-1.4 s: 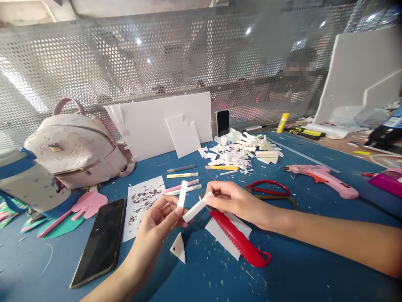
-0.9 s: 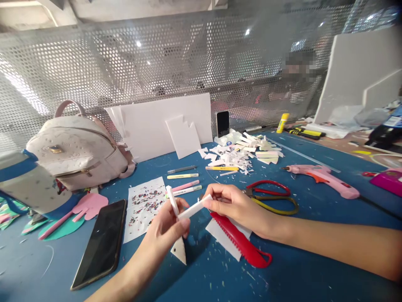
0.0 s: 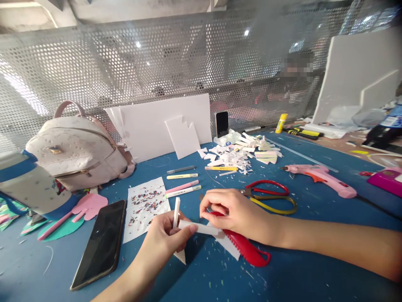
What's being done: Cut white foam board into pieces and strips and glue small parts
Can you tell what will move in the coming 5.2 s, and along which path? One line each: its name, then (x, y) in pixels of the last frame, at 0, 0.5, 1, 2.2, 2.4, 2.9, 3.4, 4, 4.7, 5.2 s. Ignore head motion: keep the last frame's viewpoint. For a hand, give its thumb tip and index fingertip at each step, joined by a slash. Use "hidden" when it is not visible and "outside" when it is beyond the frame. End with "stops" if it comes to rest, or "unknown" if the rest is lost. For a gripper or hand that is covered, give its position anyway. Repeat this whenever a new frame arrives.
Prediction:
white foam strip: (177, 213) (190, 222) (193, 238) (182, 209) (184, 203) (185, 223) (194, 251) (186, 258) (187, 257) (194, 253)
white foam strip: (201, 228) (218, 245) (223, 255) (203, 227) (204, 226) (203, 227) (204, 251) (205, 241) (211, 254) (206, 254)
left hand: (200, 223)/(190, 234) (218, 240)/(201, 249) (224, 247)/(207, 258) (197, 216)/(193, 222) (183, 202)/(189, 211) (195, 222)/(186, 211) (200, 242)/(190, 223) (197, 243)/(193, 230) (187, 293)/(192, 235) (199, 287)/(191, 231)
right hand: (203, 217)/(205, 220) (202, 226)/(199, 228) (200, 229)/(201, 231) (200, 227)/(195, 215) (205, 229)/(192, 207) (208, 232)/(192, 210) (208, 252)/(200, 231) (214, 267)/(199, 227) (204, 224)/(214, 238) (207, 277)/(199, 229)

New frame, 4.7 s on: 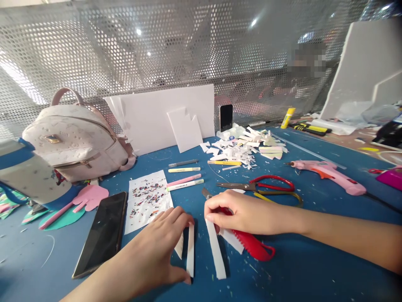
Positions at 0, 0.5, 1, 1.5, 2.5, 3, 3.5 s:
red utility knife: (245, 238) (245, 238) (245, 238) (245, 238) (239, 229) (238, 215) (258, 204)
white foam strip: (215, 248) (210, 248) (211, 253) (212, 266) (202, 240) stops
left hand: (189, 285)/(195, 228) (202, 279)/(194, 224) (200, 280)/(193, 226) (199, 284)/(193, 230) (212, 286)/(197, 219) unknown
right hand: (209, 218)/(219, 232) (211, 271)/(202, 222) (214, 285)/(197, 225) outside/(198, 231) (217, 233)/(211, 217) (229, 210)/(210, 191) (241, 182)/(236, 190)

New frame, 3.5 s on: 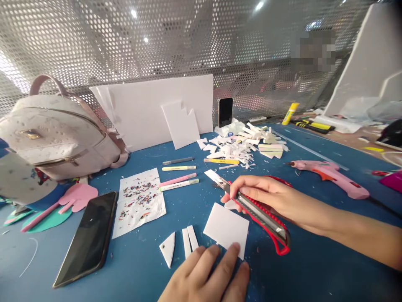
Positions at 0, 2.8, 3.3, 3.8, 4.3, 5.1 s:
red utility knife: (254, 211) (251, 214) (258, 238) (250, 246) (247, 247) (251, 244)
right hand: (238, 187)/(231, 195) (234, 206)/(228, 186) (233, 239)/(219, 229) (230, 241)/(215, 235) (230, 242)/(214, 237) (230, 237)/(219, 237)

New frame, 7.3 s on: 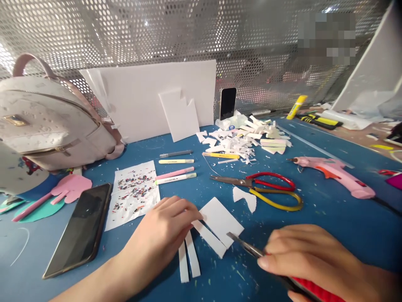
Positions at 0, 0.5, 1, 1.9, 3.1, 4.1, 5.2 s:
red utility knife: (295, 284) (293, 277) (289, 246) (282, 196) (289, 212) (237, 206) (220, 229)
white foam strip: (210, 238) (212, 241) (209, 237) (199, 206) (191, 211) (191, 234) (199, 240)
left hand: (190, 220)/(206, 221) (199, 221)/(205, 232) (184, 217)/(199, 228) (190, 218)/(198, 212) (199, 229)/(189, 219) (190, 210)/(187, 213) (174, 284)/(172, 221)
right hand: (286, 281)/(264, 268) (280, 268)/(257, 261) unknown

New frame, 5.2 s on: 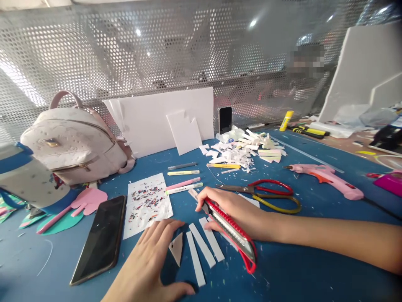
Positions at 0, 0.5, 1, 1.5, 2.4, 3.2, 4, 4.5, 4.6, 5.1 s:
red utility knife: (229, 228) (233, 244) (232, 249) (277, 221) (273, 242) (277, 247) (305, 274) (325, 284) (330, 278) (313, 251)
white foam strip: (195, 258) (196, 251) (197, 253) (209, 258) stops
white foam strip: (202, 245) (202, 244) (203, 249) (215, 253) stops
white foam strip: (212, 240) (209, 240) (211, 246) (214, 249) stops
left hand: (192, 283)/(186, 225) (196, 270)/(193, 227) (202, 282)/(196, 224) (217, 293)/(206, 227) (242, 293)/(230, 236) outside/(231, 238) (240, 298)/(231, 239) (223, 242)/(232, 232) (216, 225)/(229, 226) (212, 217)/(222, 224)
right hand: (208, 231)/(203, 210) (224, 258)/(205, 221) (224, 265)/(206, 226) (231, 224)/(228, 209) (238, 228)/(233, 225) (244, 235)/(236, 232) (279, 260)/(269, 264) (301, 273)/(285, 270) (296, 265)/(284, 261) (268, 238)/(256, 231)

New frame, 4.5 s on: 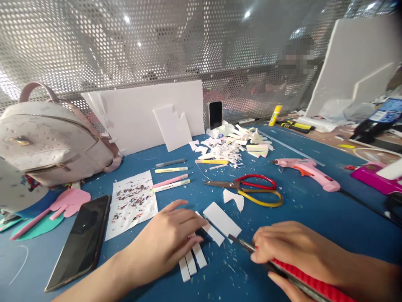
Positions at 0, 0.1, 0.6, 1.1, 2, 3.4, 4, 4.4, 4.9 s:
red utility knife: (295, 275) (301, 270) (287, 244) (267, 241) (271, 246) (282, 253) stops
left hand: (203, 240)/(213, 229) (197, 222)/(210, 223) (194, 215)/(204, 221) (180, 200)/(184, 201) (188, 180)/(187, 183) (211, 169)/(209, 166) (209, 154)/(220, 145) (201, 177)/(205, 179) (209, 178)/(206, 178)
right hand: (275, 265)/(260, 264) (272, 258)/(260, 256) (246, 233)/(235, 227) (229, 231)/(217, 225) (245, 247)/(234, 241) (248, 251)/(235, 243) stops

